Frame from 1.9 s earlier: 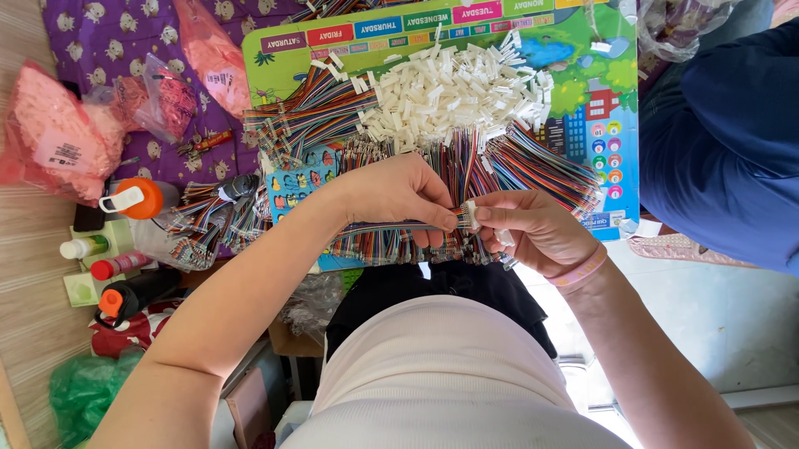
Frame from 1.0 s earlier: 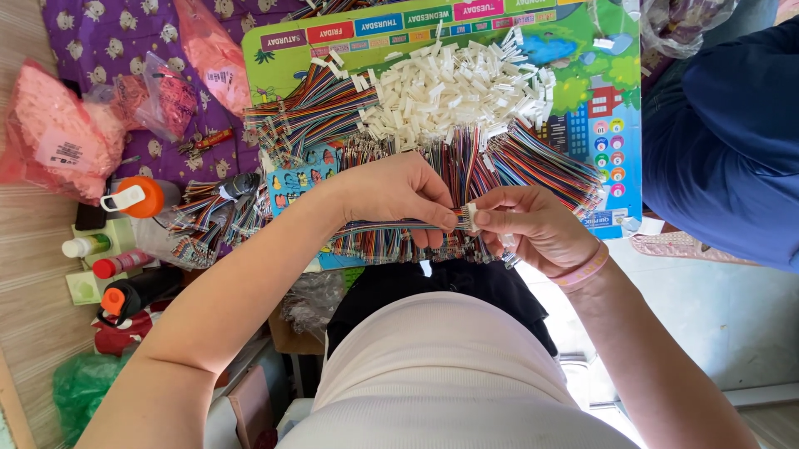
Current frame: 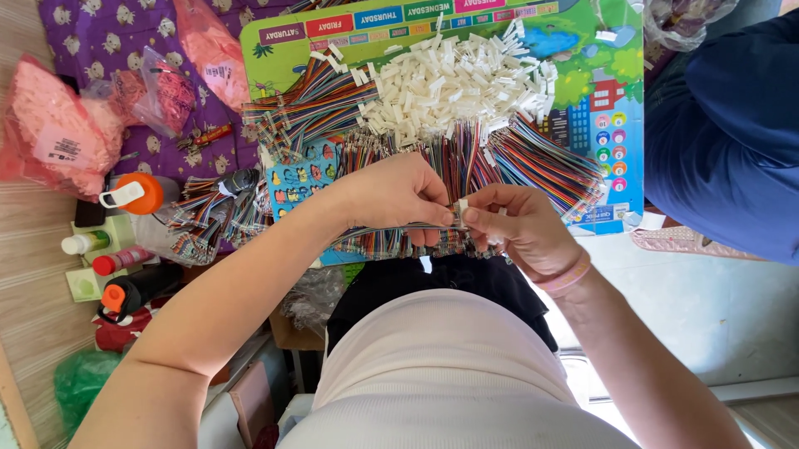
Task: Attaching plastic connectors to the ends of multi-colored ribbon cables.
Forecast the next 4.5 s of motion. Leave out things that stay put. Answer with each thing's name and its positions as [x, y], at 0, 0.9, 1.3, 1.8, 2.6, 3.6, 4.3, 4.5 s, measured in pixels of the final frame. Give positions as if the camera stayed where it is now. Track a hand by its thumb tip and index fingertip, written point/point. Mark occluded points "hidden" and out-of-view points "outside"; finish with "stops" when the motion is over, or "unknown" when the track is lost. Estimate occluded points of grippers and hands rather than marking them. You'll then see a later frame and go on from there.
multi-colored ribbon cable: [395, 227] [397, 220] [404, 203] [405, 199] [410, 197] [333, 95] stops
white plastic connector: [463, 211] [464, 213] [473, 196] [474, 195] [482, 197] [362, 42] [343, 45] [343, 45]
multi-colored ribbon cable: hidden hidden hidden hidden hidden hidden [483, 160] [470, 138]
handful of white plastic connectors: [496, 238] [494, 231] [493, 229] [494, 228] [501, 225] hidden hidden [518, 228]
left hand: [446, 218]/[452, 232] [447, 217]/[447, 232] [454, 192]/[445, 212] [459, 192]/[453, 206] [462, 217]/[450, 223] [360, 90]/[351, 69] [467, 160]/[472, 164] [478, 164]/[477, 173]
right hand: [465, 216]/[461, 213] [463, 219]/[461, 213] [473, 198]/[470, 195] [476, 196]/[471, 194] [487, 198]/[481, 197] [466, 216]/[478, 232] [500, 208]/[504, 223] [497, 183]/[498, 218]

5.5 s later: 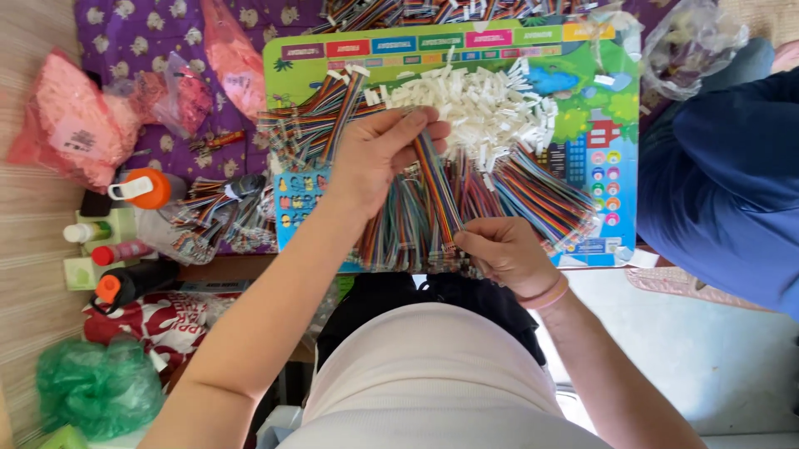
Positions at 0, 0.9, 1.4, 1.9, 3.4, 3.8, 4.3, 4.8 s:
multi-colored ribbon cable: [434, 185] [444, 227] [432, 214] [426, 216] [426, 227] [426, 221] [418, 217] [418, 221]
left hand: [424, 115]/[435, 112] [476, 188]/[481, 182] [469, 178]/[470, 179] [462, 185]/[463, 191] [463, 199]/[464, 199] [459, 185]/[460, 187] stops
right hand: [458, 237]/[453, 242] [474, 149]/[466, 164] [483, 152]/[472, 152] [477, 165]/[466, 158] [464, 163]/[458, 172] [481, 155]/[452, 166] [452, 154]/[445, 155] [458, 155]/[443, 160]

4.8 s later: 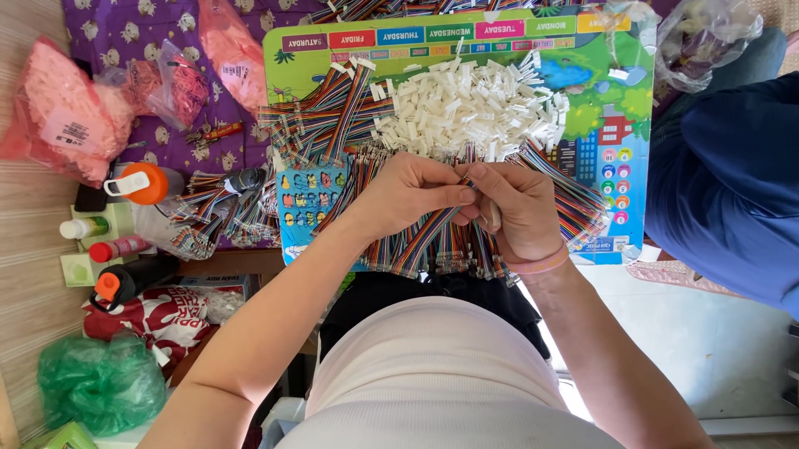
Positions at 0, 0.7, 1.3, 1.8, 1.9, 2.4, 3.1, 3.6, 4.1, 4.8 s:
multi-colored ribbon cable: [431, 228] [425, 228] [421, 205] [411, 199] [410, 199] [408, 231] [405, 237] [409, 239] [403, 235] [407, 226]
white plastic connector: hidden hidden hidden [489, 186] [486, 187] [472, 203] [473, 217] [476, 223] [472, 221] [473, 214]
handful of white plastic connectors: hidden hidden [494, 215] [497, 208] [497, 207] [497, 226] [502, 244] stops
left hand: [471, 195]/[476, 196] [476, 195]/[479, 195] [473, 186]/[478, 189] [460, 185]/[465, 189] [457, 185]/[463, 191] [466, 218]/[472, 221] [460, 230]/[466, 234] [462, 238]/[464, 238] [455, 233]/[460, 235] [459, 227]/[463, 233]
right hand: [473, 161]/[458, 165] [467, 163]/[459, 162] [493, 155]/[466, 169] [494, 195]/[478, 164] [492, 196]/[481, 171] [483, 201]/[472, 193] [481, 220]/[471, 214] [487, 226]/[473, 213] [485, 225]/[471, 215] [477, 220]/[471, 214]

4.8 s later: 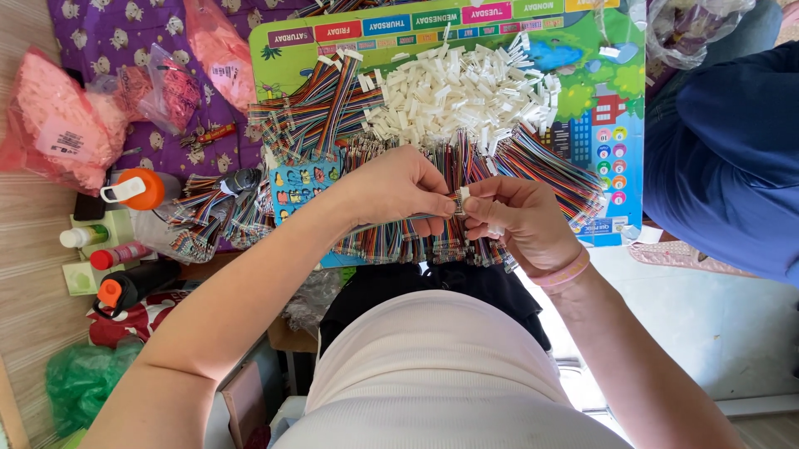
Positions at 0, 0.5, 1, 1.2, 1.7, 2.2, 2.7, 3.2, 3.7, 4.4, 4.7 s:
multi-colored ribbon cable: [395, 210] [395, 214] [392, 207] [392, 207] [398, 199] [398, 187] [350, 129] [325, 76] stops
white plastic connector: [464, 197] [461, 206] [458, 201] [457, 200] [465, 196] [469, 196] [403, 162] [334, 127] stops
multi-colored ribbon cable: hidden hidden hidden hidden hidden hidden hidden hidden [453, 180] [448, 137] [439, 146]
left hand: [451, 211]/[455, 217] [437, 215]/[443, 229] [439, 208]/[442, 225] [437, 206]/[442, 223] [449, 209]/[452, 190] [450, 200]/[450, 195] [401, 119]/[406, 112] [428, 206]/[430, 209] [448, 192]/[467, 203] [461, 154]/[476, 155] [452, 131]/[466, 133]
right hand: [469, 204]/[463, 198] [462, 210]/[459, 206] [457, 208]/[454, 206] [458, 206]/[458, 204] [470, 200]/[466, 198] [473, 198]/[467, 195] [505, 190]/[498, 195] [438, 233]/[460, 223] [476, 220]/[474, 227] [460, 213]/[462, 229] [455, 214]/[459, 227]

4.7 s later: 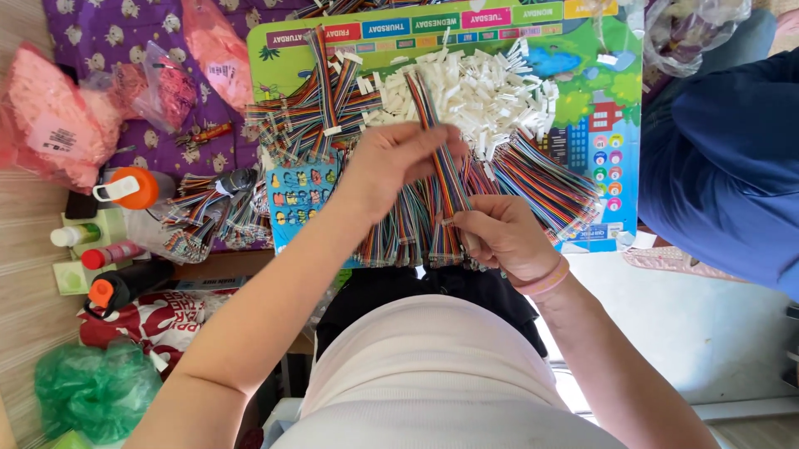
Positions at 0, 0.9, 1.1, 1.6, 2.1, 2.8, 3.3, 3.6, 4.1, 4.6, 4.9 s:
multi-colored ribbon cable: [439, 150] [433, 157] [434, 173] [432, 228] [433, 231] [430, 226] [423, 227] [426, 228] [428, 232] stops
left hand: [453, 135]/[467, 137] [434, 113]/[447, 120] [431, 105]/[445, 107] [476, 203]/[477, 208] [474, 208]/[478, 215] [468, 201]/[475, 204] [464, 202]/[472, 206] [466, 208]/[472, 211] stops
right hand: [454, 218]/[458, 231] [454, 227]/[454, 241] [448, 241]/[437, 248] [483, 166]/[474, 171] [480, 176]/[471, 174] [479, 172]/[469, 172] [467, 178]/[463, 176] [479, 186]/[469, 179] [474, 180]/[466, 182] [478, 180]/[470, 188] [477, 180]/[470, 193]

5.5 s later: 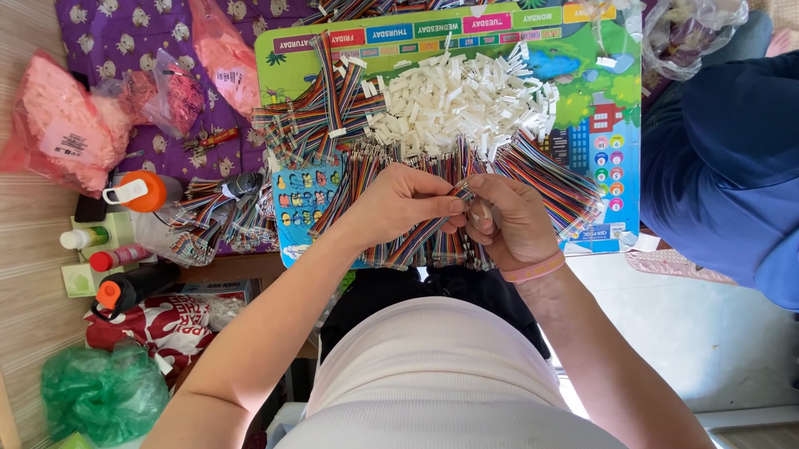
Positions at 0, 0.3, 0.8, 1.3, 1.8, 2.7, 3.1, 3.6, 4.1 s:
multi-colored ribbon cable: [421, 233] [416, 234] [418, 235] [417, 234] [410, 247] [406, 229] [410, 232] [399, 224] [396, 222]
white plastic connector: hidden hidden hidden hidden hidden [472, 185] [464, 192] [468, 204] [468, 210]
left hand: [461, 206]/[466, 206] [461, 209]/[464, 211] [459, 214]/[463, 214] [459, 214]/[463, 216] [455, 218]/[460, 220] [451, 205]/[454, 209] [453, 215]/[460, 216] [449, 217]/[453, 214] [452, 221]/[454, 221]
right hand: [473, 181]/[463, 181] [469, 181]/[460, 185] [467, 183]/[468, 208] [469, 184]/[470, 213] [465, 183]/[455, 202] [474, 199]/[461, 175] [476, 197]/[462, 183] [475, 205]/[464, 199] [478, 208]/[461, 199]

